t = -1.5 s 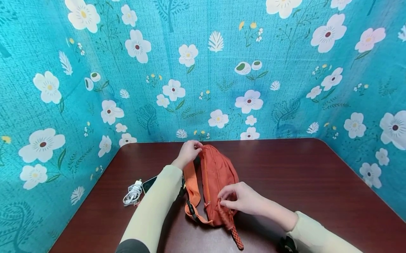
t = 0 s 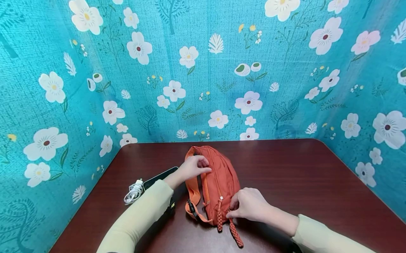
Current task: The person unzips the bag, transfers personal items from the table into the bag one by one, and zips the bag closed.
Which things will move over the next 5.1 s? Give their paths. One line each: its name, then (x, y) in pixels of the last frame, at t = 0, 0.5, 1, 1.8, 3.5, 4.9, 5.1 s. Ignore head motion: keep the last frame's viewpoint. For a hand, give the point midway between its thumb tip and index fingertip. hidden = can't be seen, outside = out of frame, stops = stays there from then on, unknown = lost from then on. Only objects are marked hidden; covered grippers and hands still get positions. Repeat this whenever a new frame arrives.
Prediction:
left hand: (213, 168) (213, 170) (218, 184) (224, 201) (222, 203) (233, 171) (235, 171)
right hand: (232, 215) (235, 213) (234, 205) (230, 201) unknown

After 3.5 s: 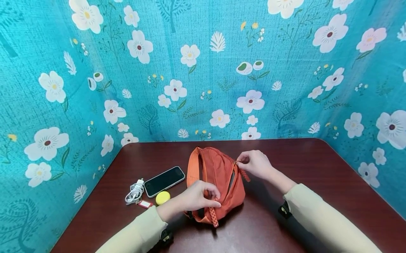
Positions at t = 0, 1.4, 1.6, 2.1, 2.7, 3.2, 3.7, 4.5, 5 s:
orange zippered waist bag: (219, 184) (224, 189) (224, 189) (224, 189) (224, 189) (224, 190) (223, 190) (223, 191) (228, 187)
left hand: (223, 204) (235, 171) (236, 171) (232, 171) (234, 176) (232, 173) (230, 174) (223, 176) (206, 181)

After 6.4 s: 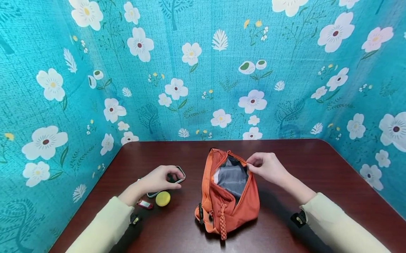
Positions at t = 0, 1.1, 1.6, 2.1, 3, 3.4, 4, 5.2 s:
small round yellow container: (163, 199) (164, 199) (164, 198) (169, 188) (199, 169) (215, 170) (229, 172) (235, 179)
left hand: (186, 184) (171, 200) (171, 201) (175, 190) (205, 172) (221, 172) (234, 174) (241, 180)

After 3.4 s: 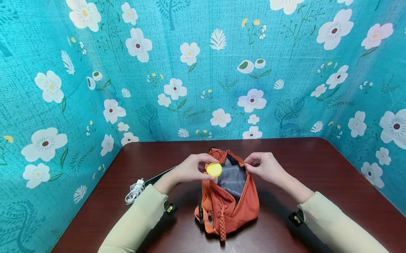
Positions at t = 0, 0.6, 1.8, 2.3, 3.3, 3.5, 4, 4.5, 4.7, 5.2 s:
small round yellow container: (214, 169) (228, 172) (234, 178) stops
smartphone in pale blue case: (159, 178) (159, 178) (159, 178) (159, 178) (159, 178) (159, 178) (164, 180) stops
left hand: (220, 171) (233, 173) (241, 179) (231, 176) (178, 170) (174, 172) (171, 179) stops

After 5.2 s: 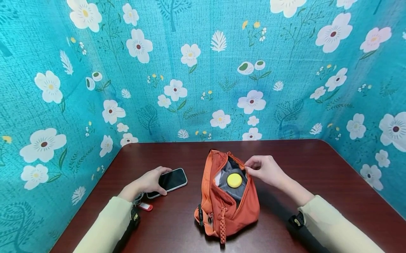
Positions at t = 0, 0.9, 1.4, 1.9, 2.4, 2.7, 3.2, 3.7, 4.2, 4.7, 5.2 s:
smartphone in pale blue case: (168, 182) (168, 186) (170, 186) (183, 175) (202, 169) (210, 174) (220, 178) (223, 180) (231, 179) stops
left hand: (173, 182) (175, 183) (175, 183) (185, 174) (200, 170) (207, 171) (216, 174) (223, 178) (230, 177) (233, 177) (234, 175)

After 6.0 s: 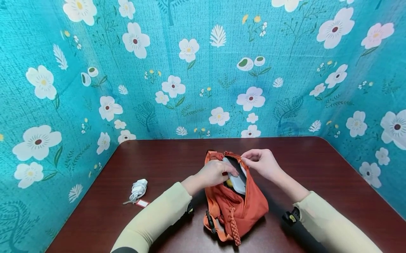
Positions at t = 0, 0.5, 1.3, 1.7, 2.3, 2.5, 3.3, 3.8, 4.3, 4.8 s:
orange zippered waist bag: (235, 199) (236, 200) (236, 200) (236, 200) (236, 200) (233, 199) (225, 195) stops
left hand: (238, 176) (237, 178) (225, 177) (226, 183) (224, 176) (222, 169) (214, 161) (211, 164) (197, 171) (172, 175)

